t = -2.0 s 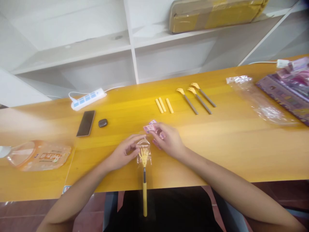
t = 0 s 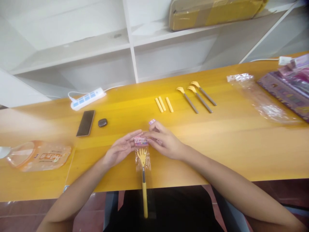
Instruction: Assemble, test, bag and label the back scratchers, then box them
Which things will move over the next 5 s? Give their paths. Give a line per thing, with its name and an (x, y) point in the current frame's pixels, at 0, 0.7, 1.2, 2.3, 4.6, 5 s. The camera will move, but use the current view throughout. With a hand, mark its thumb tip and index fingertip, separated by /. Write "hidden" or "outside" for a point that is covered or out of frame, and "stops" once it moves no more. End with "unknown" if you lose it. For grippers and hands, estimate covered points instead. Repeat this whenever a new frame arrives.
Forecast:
yellow back scratcher in clear bag: (144, 177) (143, 176) (142, 177) (141, 177) outside hidden
pink label card: (141, 141) (140, 140) (139, 141) (137, 142) (300, 60) hidden
left hand: (130, 146)/(142, 131) (127, 143)/(140, 128) (129, 142)/(135, 123) (139, 142)/(142, 139) (135, 137)/(138, 138) (136, 139)/(138, 141)
right hand: (149, 140)/(141, 138) (149, 141)/(141, 138) (151, 139)/(141, 136) (150, 146)/(141, 146) (278, 86)/(280, 81) (207, 91)/(208, 91)

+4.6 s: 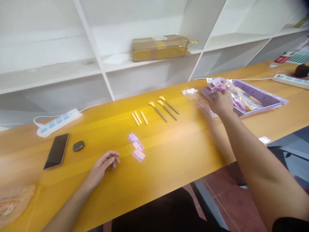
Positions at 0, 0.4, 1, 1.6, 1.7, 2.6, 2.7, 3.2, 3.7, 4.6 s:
telescopic back scratcher with yellow claw: (170, 106) (169, 105) (147, 115) (126, 139) (118, 160) (131, 143) (130, 144) (129, 146) (128, 142) (124, 146)
yellow handle sleeve: (144, 117) (144, 117) (144, 118) (119, 139) (116, 167) (116, 162) (116, 161) (113, 160) stops
left hand: (114, 156)/(119, 157) (116, 158)/(119, 160) (117, 161)/(120, 164) (114, 157)/(123, 152) (117, 160)/(124, 157) (119, 161)/(123, 159) (119, 161)/(123, 160) (117, 160)/(119, 156) stops
right hand: (211, 99)/(211, 95) (171, 105)/(172, 105) (147, 114)/(151, 112) (124, 143)/(129, 146) (117, 166)/(118, 162) (141, 131)/(139, 139) (140, 132)/(138, 140) (139, 135)/(136, 144) (140, 128)/(135, 132) (143, 125)/(140, 129)

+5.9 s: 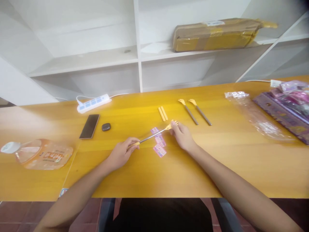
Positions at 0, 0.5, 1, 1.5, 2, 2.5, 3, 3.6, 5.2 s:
telescopic back scratcher with yellow claw: (154, 135) (152, 136) (152, 137) (152, 140) (149, 145) (147, 148) (145, 147) (144, 131) (176, 70)
yellow handle sleeve: (134, 144) (134, 145) (135, 146) (136, 147) (136, 150) (137, 152) (135, 150) (134, 134) (69, 87)
left hand: (137, 145)/(138, 143) (137, 145)/(138, 143) (137, 146)/(138, 144) (138, 147)/(140, 145) (141, 150)/(141, 149) (142, 152)/(142, 150) (140, 151)/(140, 148) (139, 136)/(137, 137) (78, 85)/(81, 88)
right hand: (172, 121)/(172, 133) (168, 124)/(170, 136) (166, 127)/(168, 128) (165, 131)/(165, 130) (158, 139)/(161, 138) (155, 144)/(157, 141) (157, 146)/(152, 136) (160, 128)/(156, 129) unknown

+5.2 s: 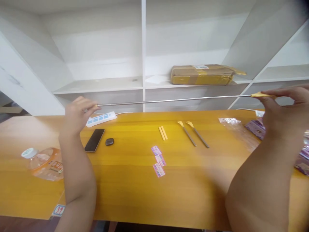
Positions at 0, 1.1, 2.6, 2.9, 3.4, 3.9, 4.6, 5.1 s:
telescopic back scratcher with yellow claw: (174, 100) (151, 106) (148, 120) (148, 112) (157, 105) (165, 106) (159, 107) (152, 112)
yellow handle sleeve: (92, 106) (111, 112) (138, 120) (124, 113) (105, 109) (104, 111) (113, 111) (125, 115)
left hand: (99, 106)/(99, 108) (109, 115)/(112, 118) (131, 120)/(133, 124) (121, 114)/(123, 117) (103, 109)/(106, 112) (104, 112)/(107, 114) (112, 114)/(114, 116) (124, 116)/(125, 119)

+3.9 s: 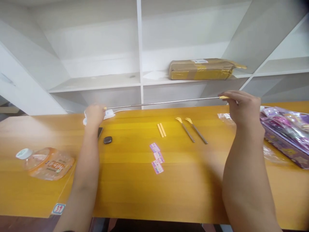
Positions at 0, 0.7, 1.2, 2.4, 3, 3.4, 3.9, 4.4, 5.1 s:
telescopic back scratcher with yellow claw: (163, 102) (157, 103) (150, 109) (147, 121) (163, 101) (163, 101) (165, 99) (163, 99) (141, 114)
yellow handle sleeve: (101, 109) (110, 109) (122, 112) (128, 122) (89, 108) (94, 111) (95, 112) (94, 112) (113, 119)
left hand: (101, 110)/(104, 112) (109, 112)/(112, 114) (121, 114)/(122, 117) (138, 121)/(139, 125) (98, 107)/(101, 112) (103, 111)/(105, 113) (103, 111)/(105, 114) (104, 111)/(105, 115) (122, 118)/(125, 121)
right hand: (227, 97)/(218, 98) (209, 101)/(198, 99) (184, 107)/(173, 105) (157, 120)/(151, 121) (231, 94)/(221, 96) (222, 97)/(216, 92) (230, 91)/(232, 81) (226, 90)/(226, 86) (166, 108)/(164, 111)

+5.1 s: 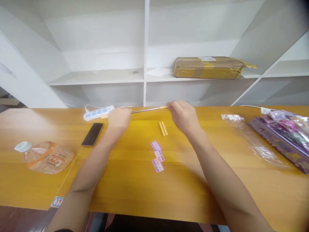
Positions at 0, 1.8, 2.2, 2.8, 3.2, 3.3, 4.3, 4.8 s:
telescopic back scratcher with yellow claw: (144, 111) (138, 116) (137, 116) (151, 121) (150, 124) (149, 124) (178, 121) (176, 117)
yellow handle sleeve: (114, 115) hidden hidden hidden (143, 140) (144, 141) hidden hidden
clear plastic bag: hidden (253, 129) (258, 126) (194, 69) (169, 108) (166, 112) (130, 100) (135, 99)
left hand: (124, 115)/(126, 118) (139, 119)/(140, 110) (139, 118)/(143, 110) (161, 125)/(160, 124) (165, 124)/(163, 127) (164, 122)/(162, 126) (137, 102)/(134, 107) (142, 104)/(139, 108)

